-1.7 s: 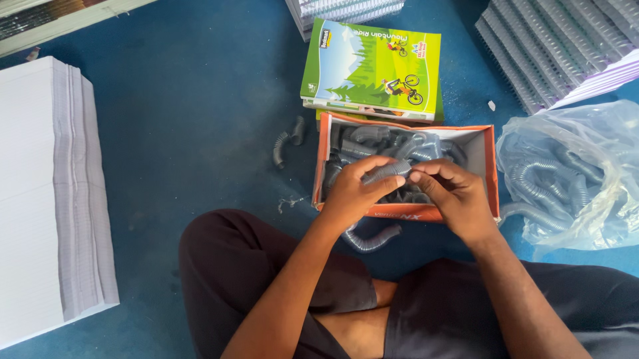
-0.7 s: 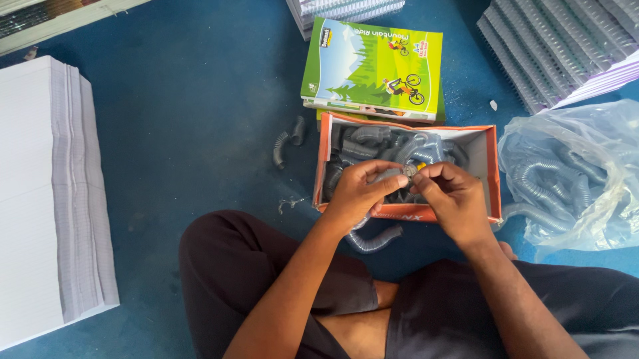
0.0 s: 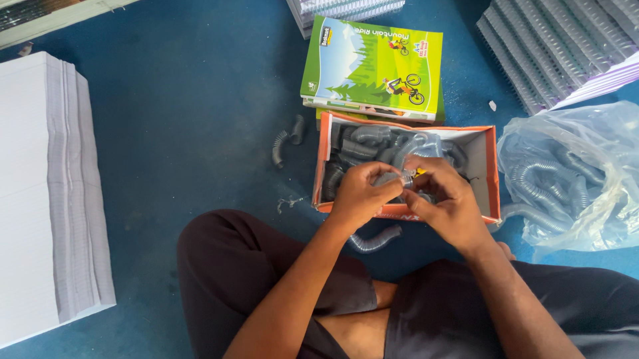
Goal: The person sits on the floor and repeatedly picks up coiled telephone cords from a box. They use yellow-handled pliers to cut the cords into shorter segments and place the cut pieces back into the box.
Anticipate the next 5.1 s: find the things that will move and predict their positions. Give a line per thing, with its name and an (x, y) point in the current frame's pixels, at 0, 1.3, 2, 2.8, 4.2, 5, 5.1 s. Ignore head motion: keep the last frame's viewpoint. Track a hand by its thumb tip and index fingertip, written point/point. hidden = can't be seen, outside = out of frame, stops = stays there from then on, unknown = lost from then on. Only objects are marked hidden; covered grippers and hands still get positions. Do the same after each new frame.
gray translucent spiral coil: (397, 179) (400, 177) (401, 180) (407, 184) (411, 178) (411, 185) (411, 184)
right hand: (408, 199)/(409, 169) (414, 184)/(416, 169) (408, 197)/(406, 173) (408, 197)/(410, 174) (418, 191)/(420, 171) (407, 198)/(406, 174) (411, 196)/(410, 175)

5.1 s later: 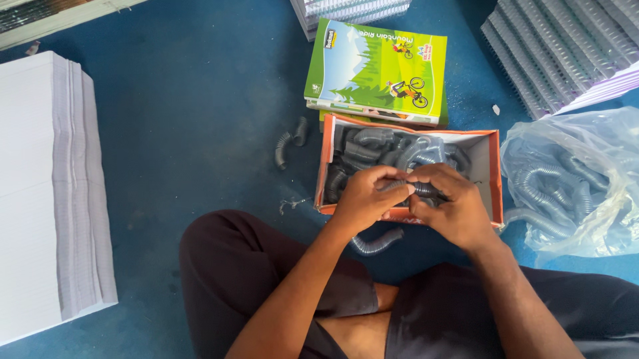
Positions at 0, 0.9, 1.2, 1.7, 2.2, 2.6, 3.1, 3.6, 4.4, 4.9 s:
gray translucent spiral coil: (413, 187) (404, 190) (409, 189) (405, 192) (405, 187) (405, 194) (403, 188) (402, 195) (410, 194) (423, 187)
left hand: (409, 189)/(408, 180) (398, 187)/(396, 181) (402, 192)/(401, 185) (400, 192)/(401, 181) (399, 196)/(400, 185) (400, 194)/(398, 180) (402, 196)/(399, 181) (401, 196)/(398, 177) (397, 201)/(401, 199) (415, 187)/(410, 186)
right hand: (413, 199)/(413, 178) (401, 203)/(403, 179) (403, 195)/(404, 178) (404, 202)/(397, 181) (413, 194)/(413, 176) (406, 206)/(399, 183) (409, 198)/(409, 180) (403, 211)/(398, 186) (425, 209)/(421, 184) (422, 203)/(421, 174)

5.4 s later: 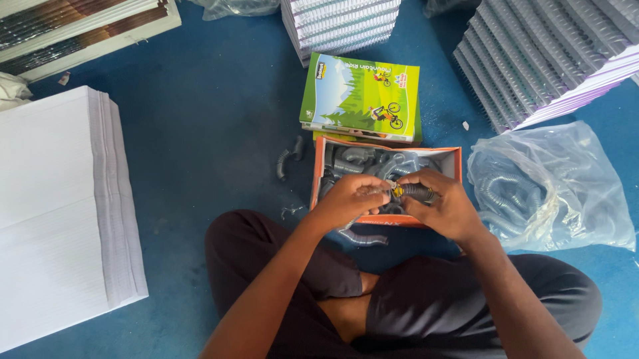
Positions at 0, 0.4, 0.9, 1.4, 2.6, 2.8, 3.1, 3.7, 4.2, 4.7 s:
gray translucent spiral coil: (393, 191) (394, 191) (389, 190) (393, 191) (381, 197) (375, 194) (368, 193) (351, 199) (352, 198) (357, 200)
left hand: (387, 198)/(390, 189) (389, 191)/(388, 187) (384, 197)/(387, 186) (388, 192)/(384, 171) (389, 195)/(389, 189) (386, 195)/(386, 190) (375, 183)/(376, 181) (358, 178)/(357, 179) (357, 179)/(356, 181) (365, 183)/(363, 182)
right hand: (405, 202)/(402, 182) (392, 204)/(388, 180) (401, 201)/(399, 180) (390, 205)/(387, 183) (395, 204)/(389, 185) (394, 195)/(391, 171) (393, 188)/(396, 164) (406, 205)/(410, 185) (415, 201)/(421, 196) (399, 211)/(406, 199)

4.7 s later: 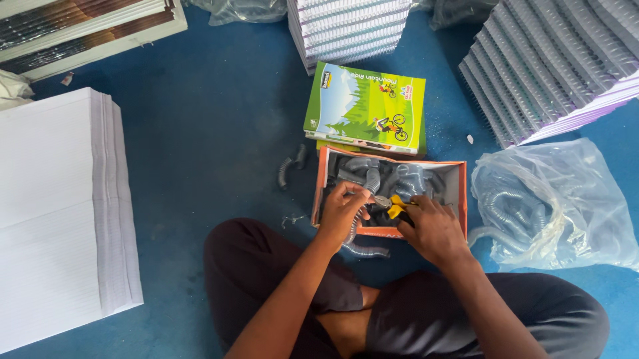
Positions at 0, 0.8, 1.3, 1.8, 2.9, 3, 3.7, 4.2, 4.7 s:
gray translucent spiral coil: (358, 210) (359, 212) (356, 210) (360, 210) (404, 179) (404, 177) (393, 184) (390, 200) (392, 203)
yellow-handled pliers: (398, 206) (397, 208) (405, 206) (408, 208) (417, 210) stops
left hand: (367, 193)/(365, 193) (369, 195)/(366, 195) (365, 190)/(366, 191) (367, 187)/(369, 185) (380, 172)/(396, 187) (381, 163)/(387, 186) (402, 203)/(397, 177) (393, 210)/(392, 190) (400, 214)/(394, 191)
right hand: (400, 223)/(408, 211) (399, 224)/(407, 213) (406, 219)/(414, 210) (402, 216)/(398, 202) (418, 182)/(414, 171) (418, 180)/(414, 170) (387, 205)/(391, 205) (399, 212)/(396, 199) (407, 209)/(402, 199)

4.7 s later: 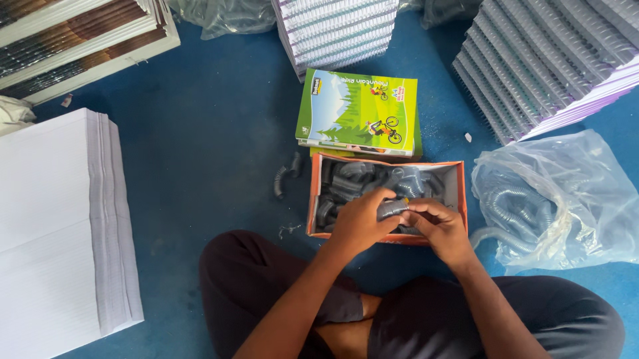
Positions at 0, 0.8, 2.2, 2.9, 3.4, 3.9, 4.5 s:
left hand: (400, 218)/(392, 195) (387, 212)/(385, 190) (390, 208)/(390, 200) (390, 210)/(386, 199) (387, 209)/(391, 198) stops
right hand: (406, 213)/(401, 202) (393, 212)/(389, 207) (411, 197)/(403, 198) (390, 212)/(388, 204) (400, 201)/(397, 198) (388, 211)/(384, 203) (389, 212)/(389, 201)

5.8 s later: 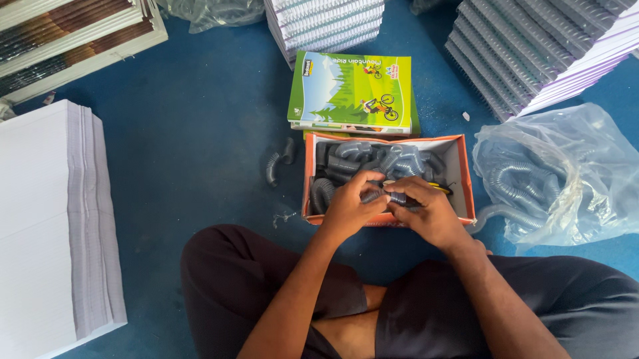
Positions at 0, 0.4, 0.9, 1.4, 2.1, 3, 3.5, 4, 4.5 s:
left hand: (388, 198)/(382, 176) (386, 198)/(384, 175) (388, 201)/(383, 177) (382, 197)/(383, 174) (390, 201)/(383, 178) (390, 204)/(384, 177) (384, 199)/(381, 175) (387, 201)/(382, 176) (389, 202)/(379, 191)

